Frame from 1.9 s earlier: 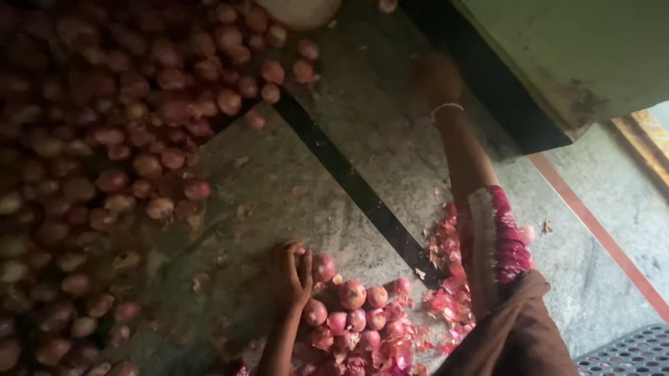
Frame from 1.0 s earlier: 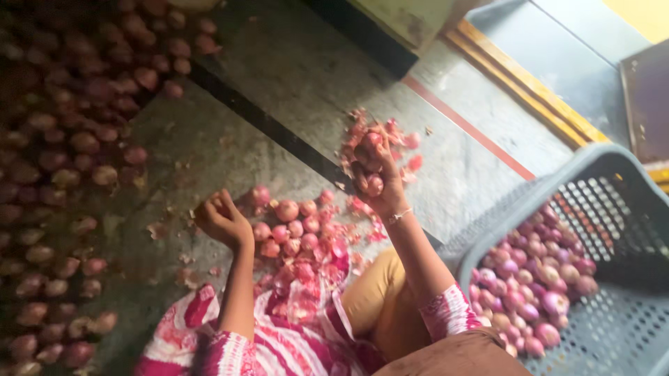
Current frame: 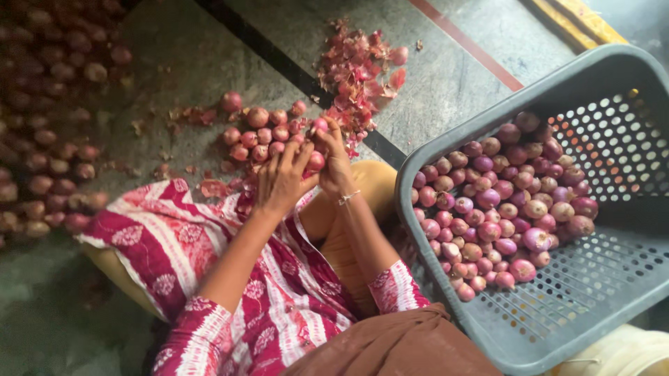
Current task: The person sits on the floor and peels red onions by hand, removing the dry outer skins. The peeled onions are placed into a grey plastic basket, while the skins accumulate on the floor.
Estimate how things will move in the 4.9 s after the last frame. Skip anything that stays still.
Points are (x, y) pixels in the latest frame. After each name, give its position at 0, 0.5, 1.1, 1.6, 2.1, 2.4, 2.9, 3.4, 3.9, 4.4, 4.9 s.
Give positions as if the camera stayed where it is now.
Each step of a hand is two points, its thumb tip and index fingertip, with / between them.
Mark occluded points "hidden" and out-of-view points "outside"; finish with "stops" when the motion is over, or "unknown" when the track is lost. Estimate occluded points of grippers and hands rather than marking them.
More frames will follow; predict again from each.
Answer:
pinkish red onion: (320, 127) (324, 148) (282, 150) (229, 149) (223, 148) (229, 153) (329, 130) hidden hidden hidden hidden
round red onion: (315, 161) (300, 155) (225, 140) (226, 175) (227, 172) (224, 175) (216, 158) (230, 154) (246, 156) (247, 152) (244, 158)
left hand: (316, 175)/(310, 145) (308, 157)/(301, 137) (231, 138)/(234, 134) (220, 134)/(245, 130) (214, 134)/(238, 134) (216, 137)/(239, 138) (212, 139)/(225, 130) (239, 165)/(238, 142) (250, 167)/(249, 146) (235, 148)/(248, 137) (234, 153)/(245, 144)
right hand: (320, 131)/(323, 118) (331, 129)/(341, 114) (269, 151)/(277, 143) (222, 163)/(227, 139) (235, 161)/(231, 150) (255, 153)/(268, 126) (339, 142)/(330, 128) (296, 139)/(293, 131) (259, 157)/(253, 142) (285, 146)/(283, 133) (247, 170)/(249, 144)

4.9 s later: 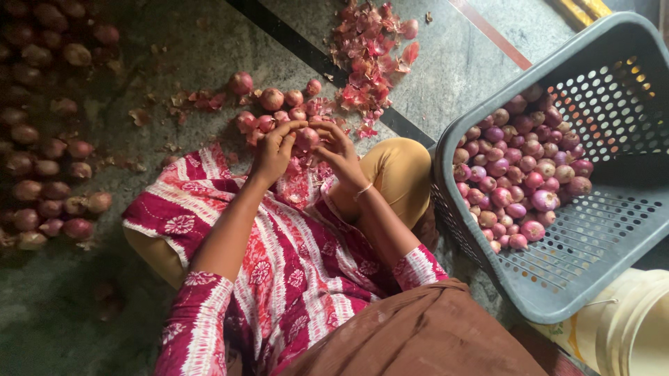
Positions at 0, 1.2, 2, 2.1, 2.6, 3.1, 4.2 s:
small pale onion: hidden hidden (307, 144) (310, 143) (324, 135) (319, 137) hidden
small red onion: hidden hidden (241, 124) (241, 124) (241, 124) (240, 127) (318, 134)
left hand: (294, 133)/(303, 123) (264, 134)/(266, 122) (295, 134)/(300, 130) (298, 136)/(302, 132) (282, 128)/(286, 120) (251, 137)/(239, 112) (273, 130)/(269, 110)
right hand: (314, 149)/(313, 123) (313, 152)/(306, 136) (311, 154)/(310, 134) (312, 153)/(313, 134) (319, 137)/(325, 131) (325, 141)/(322, 132) (317, 144)/(317, 124)

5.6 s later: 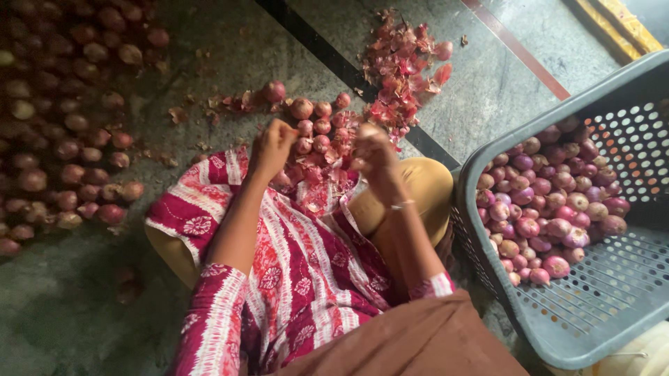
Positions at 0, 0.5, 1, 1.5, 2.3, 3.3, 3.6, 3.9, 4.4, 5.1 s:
large red onion: (301, 109) (318, 113) (346, 163) (338, 161) (330, 164) (320, 167) (321, 167) (324, 171) stops
left hand: (295, 133)/(289, 129) (321, 120)/(323, 105) (342, 173)/(348, 149) (331, 168)/(330, 153) (331, 178)/(330, 150) (332, 182)/(324, 154) (329, 183)/(324, 154) (330, 186)/(327, 156) (331, 189)/(330, 159) (334, 180)/(332, 156)
right hand: (379, 135)/(364, 134) (411, 176)/(404, 143) (356, 157)/(339, 148) (331, 175)/(339, 146) (339, 163)/(333, 150) (336, 169)/(336, 153) (340, 170)/(340, 155) (347, 165)/(347, 154) (357, 158)/(357, 151) (334, 171)/(332, 155)

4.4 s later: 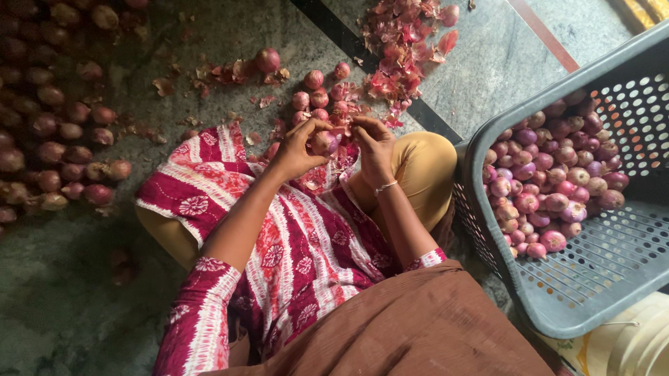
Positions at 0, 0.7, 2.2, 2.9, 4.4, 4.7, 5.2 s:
large red onion: (324, 142) (327, 137) (329, 138) (333, 132) stops
left hand: (329, 160)/(329, 128) (334, 150)/(332, 125) (329, 151)/(329, 133) (321, 140)/(324, 119) (331, 150)/(330, 121) (330, 144)/(333, 128) (335, 150)/(331, 121)
right hand: (356, 128)/(356, 121) (333, 140)/(331, 124) (339, 140)/(332, 128) (350, 130)/(339, 116) (345, 137)/(332, 122) (348, 137)/(332, 123) (342, 142)/(332, 122)

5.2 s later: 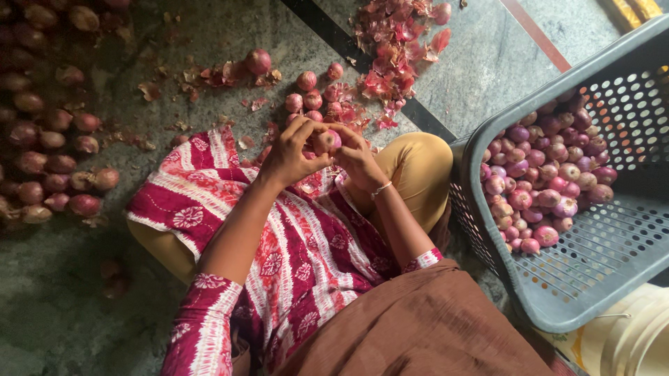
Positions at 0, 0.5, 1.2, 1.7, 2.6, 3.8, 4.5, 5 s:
left hand: (329, 157)/(324, 127) (324, 156)/(330, 135) (318, 137)/(321, 130) (302, 123)/(306, 110) (314, 135)/(315, 129) (320, 132)/(312, 130) (294, 116)/(301, 115) (300, 115)/(304, 118)
right hand: (336, 148)/(325, 127) (331, 158)/(318, 137) (353, 141)/(327, 127) (343, 147)/(324, 121) (327, 149)/(320, 118) stops

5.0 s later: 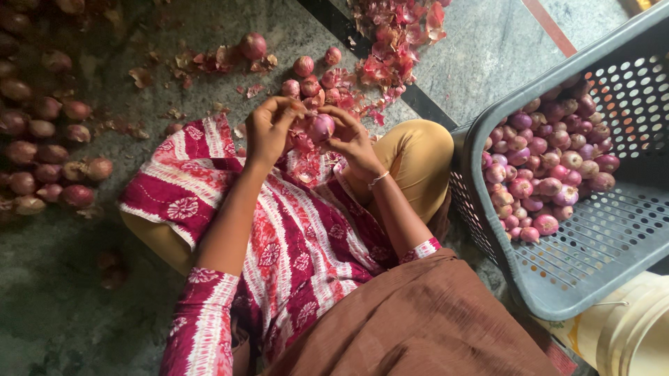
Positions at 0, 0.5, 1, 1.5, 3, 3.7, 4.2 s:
left hand: (296, 104)/(300, 107) (302, 114)/(309, 97) (316, 125)/(314, 113) (317, 125)/(316, 118) (321, 135)/(317, 107) (323, 141)/(315, 116) (325, 140)/(320, 119)
right hand: (325, 142)/(322, 109) (325, 141)/(325, 109) (326, 143)/(324, 114) (333, 145)/(328, 115) (337, 132)/(331, 108) (328, 142)/(330, 122) (326, 141)/(332, 125)

